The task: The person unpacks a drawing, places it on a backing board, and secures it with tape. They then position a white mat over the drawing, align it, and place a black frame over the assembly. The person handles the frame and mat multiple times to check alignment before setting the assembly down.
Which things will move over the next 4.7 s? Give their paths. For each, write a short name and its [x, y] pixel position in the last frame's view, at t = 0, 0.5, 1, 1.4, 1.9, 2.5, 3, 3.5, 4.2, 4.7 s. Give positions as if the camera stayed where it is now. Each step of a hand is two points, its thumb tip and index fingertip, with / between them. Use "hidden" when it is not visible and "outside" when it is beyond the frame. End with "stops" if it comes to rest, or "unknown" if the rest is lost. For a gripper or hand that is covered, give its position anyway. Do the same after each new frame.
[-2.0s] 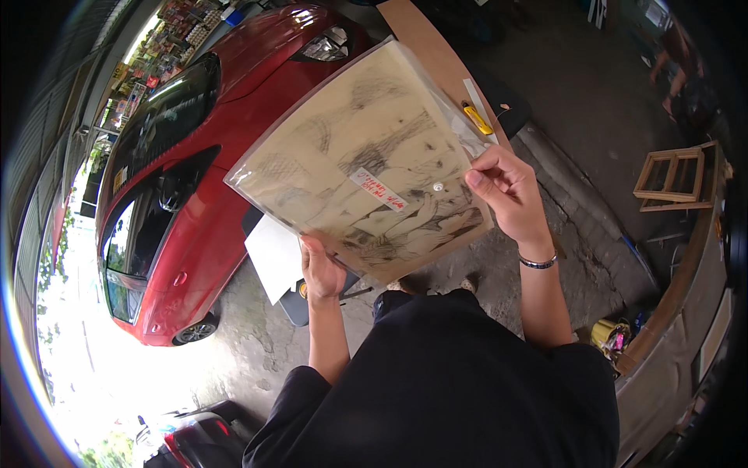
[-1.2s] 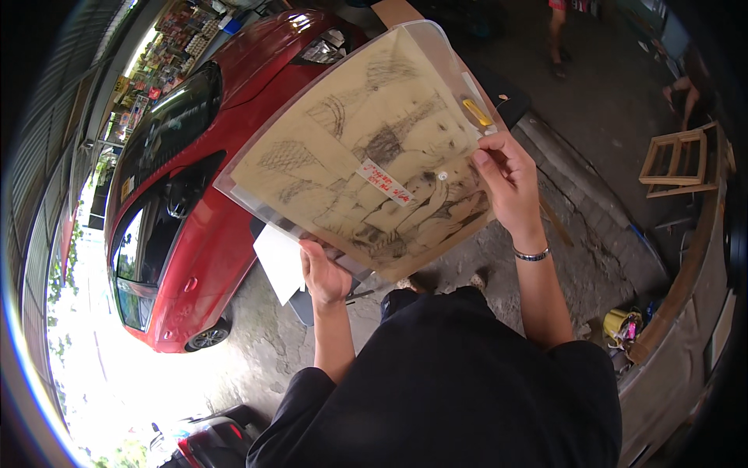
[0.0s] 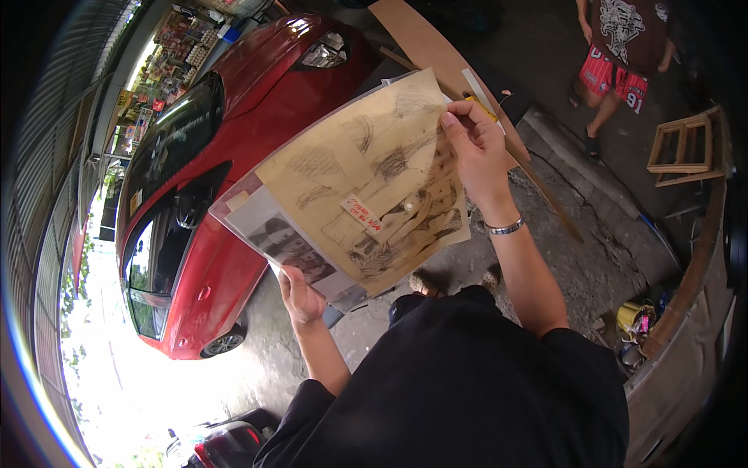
pencil drawing on cream paper: [374, 185] [419, 166] [516, 137] [465, 154] [382, 185] [324, 194] [289, 182] [284, 158] [568, 261] [650, 358]
clear plastic envelope with certificate: [316, 216] [311, 212] [318, 233] [290, 262] [309, 270] [306, 266] [306, 266] [306, 266] hidden hidden
white window mat with black inner border: hidden hidden [391, 171] [391, 171] [391, 171] [391, 171] [397, 170] [411, 139] hidden outside
left hand: [285, 272]/[294, 237] [277, 270]/[288, 238] [302, 261]/[303, 249] [272, 290]/[274, 287] [309, 274]/[301, 281] [299, 202]/[306, 204] [264, 194]/[269, 190] [256, 176]/[259, 165] [528, 260]/[535, 245] [679, 346]/[700, 335]
right hand: [443, 115]/[439, 114] [486, 99]/[480, 98] [580, 106]/[575, 101] [517, 126]/[517, 127] [412, 148]/[417, 148] [457, 212]/[457, 222] [439, 203]/[450, 202] [460, 209]/[469, 199] outside outside

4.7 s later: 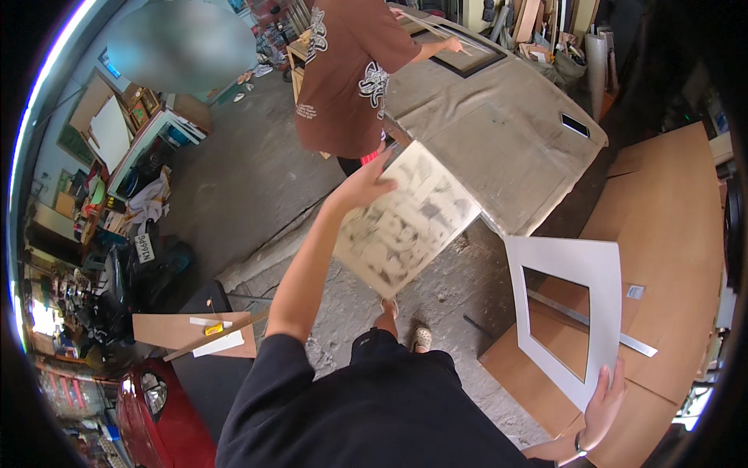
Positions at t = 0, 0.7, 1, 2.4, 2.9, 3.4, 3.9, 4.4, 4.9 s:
pencil drawing on cream paper: [403, 220] [418, 125] [414, 127] [411, 118] [396, 116] [403, 104] [421, 97] [436, 94] [450, 123]
white window mat with black inner border: [561, 322] [583, 197] [620, 168] [493, 32] [459, 50] [462, 68] [457, 42] stops
left hand: [393, 180]/[389, 147] [387, 118]/[391, 116] [382, 118]/[387, 116] [385, 113]/[384, 115] [383, 110]/[383, 113] [379, 96]/[377, 96] [403, 77]/[408, 75] [432, 71]/[442, 77] [452, 103]/[461, 108]
right hand: [609, 366]/[611, 355] [653, 348]/[672, 355] [685, 324]/[698, 340] [570, 107]/[595, 115] [505, 110]/[516, 110] [489, 94]/[492, 97] [438, 114]/[444, 121] [417, 138]/[418, 140] [344, 238]/[346, 237]

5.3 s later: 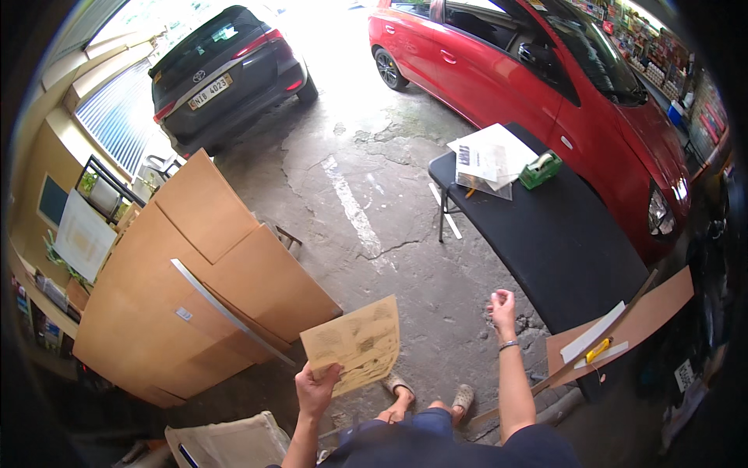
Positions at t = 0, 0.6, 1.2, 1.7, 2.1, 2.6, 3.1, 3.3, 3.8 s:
pencil drawing on cream paper: [354, 346] [297, 303] [328, 239] [314, 264] [316, 426] outside hidden hidden hidden
green tape dispenser: [540, 171] [540, 171] [543, 163] [487, 165] [415, 170] [216, 461] outside stops
left hand: [336, 366]/[333, 358] [284, 320]/[279, 316] [325, 253]/[316, 255] [316, 277]/[307, 281] [313, 445]/[305, 444] outside unknown
right hand: [493, 293]/[496, 291] [505, 210]/[526, 219] [528, 172]/[549, 185] [440, 175]/[456, 162] [398, 200]/[408, 187] [227, 452]/[216, 435] outside outside outside

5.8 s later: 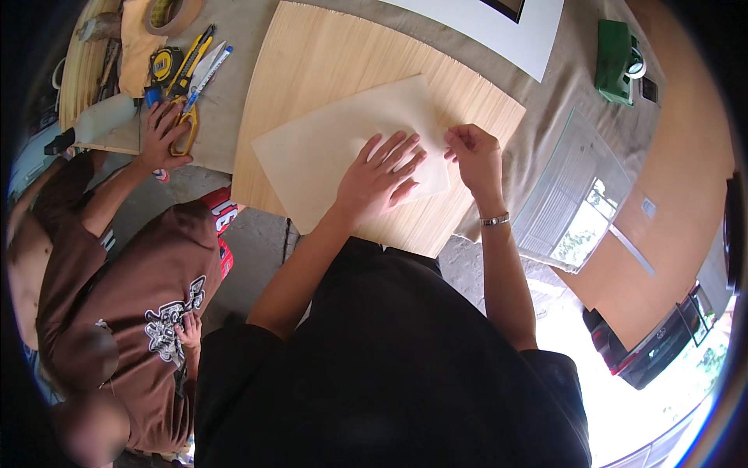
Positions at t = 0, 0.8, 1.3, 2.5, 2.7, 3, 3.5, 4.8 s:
pencil drawing on cream paper: [351, 158] [353, 150] [353, 150] [420, 166] [406, 123] [371, 142] stops
left hand: [411, 181]/[423, 153] [411, 178]/[422, 150] [412, 163]/[426, 140] [416, 95]/[416, 80] [326, 91]/[315, 84] [297, 164]/[284, 160] [412, 185]/[426, 154] [413, 183]/[410, 143]
right hand: [448, 133]/[447, 135] [440, 124]/[445, 130] [469, 161]/[478, 165] [615, 98]/[615, 96] [611, 125]/[611, 120] [492, 163]/[493, 150] [467, 154]/[465, 156] [426, 190]/[459, 186]

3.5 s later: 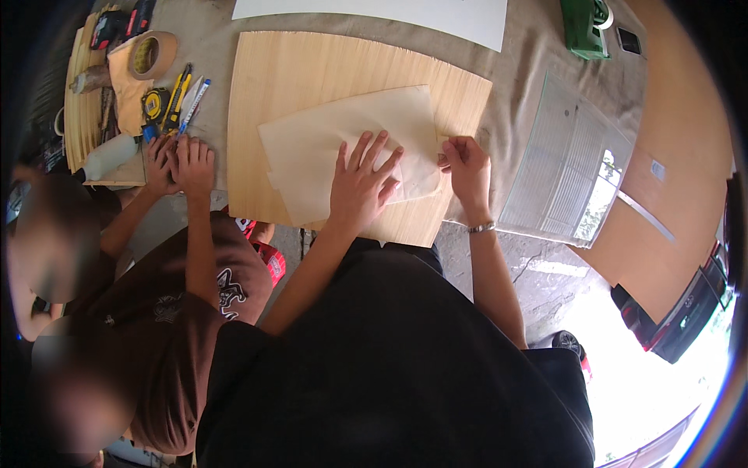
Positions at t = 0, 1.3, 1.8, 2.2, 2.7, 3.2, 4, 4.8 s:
pencil drawing on cream paper: [353, 154] [352, 151] [355, 155] [376, 169] [359, 142] [365, 149] [347, 147] [347, 147]
white window mat with black inner border: [374, 6] [374, 6] [374, 6] [374, 6] [374, 6] outside outside [343, 149]
left hand: [395, 182]/[402, 149] [396, 180]/[384, 142] [388, 215]/[384, 174] [309, 198]/[296, 184] [361, 103]/[359, 67] [372, 191]/[372, 138] [272, 133]/[271, 106] [232, 146]/[226, 128]
right hand: [446, 143]/[445, 146] [412, 185]/[445, 177] [440, 178]/[433, 184] [459, 203]/[483, 153] [430, 180]/[430, 183] [502, 41]/[519, 48] [604, 175]/[610, 150] [463, 203]/[470, 187]

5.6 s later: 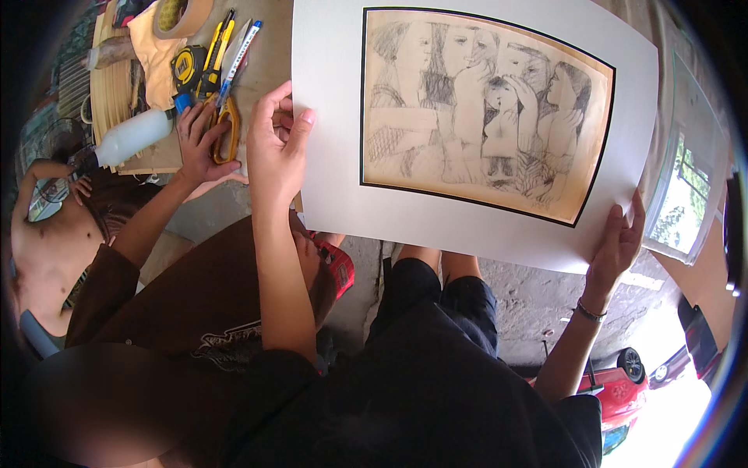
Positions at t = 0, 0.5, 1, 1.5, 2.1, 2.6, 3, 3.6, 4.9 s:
right hand: [617, 208]/[631, 189] [614, 208]/[629, 189] [608, 209]/[623, 192] [603, 207]/[617, 192] [605, 204]/[619, 188] stops

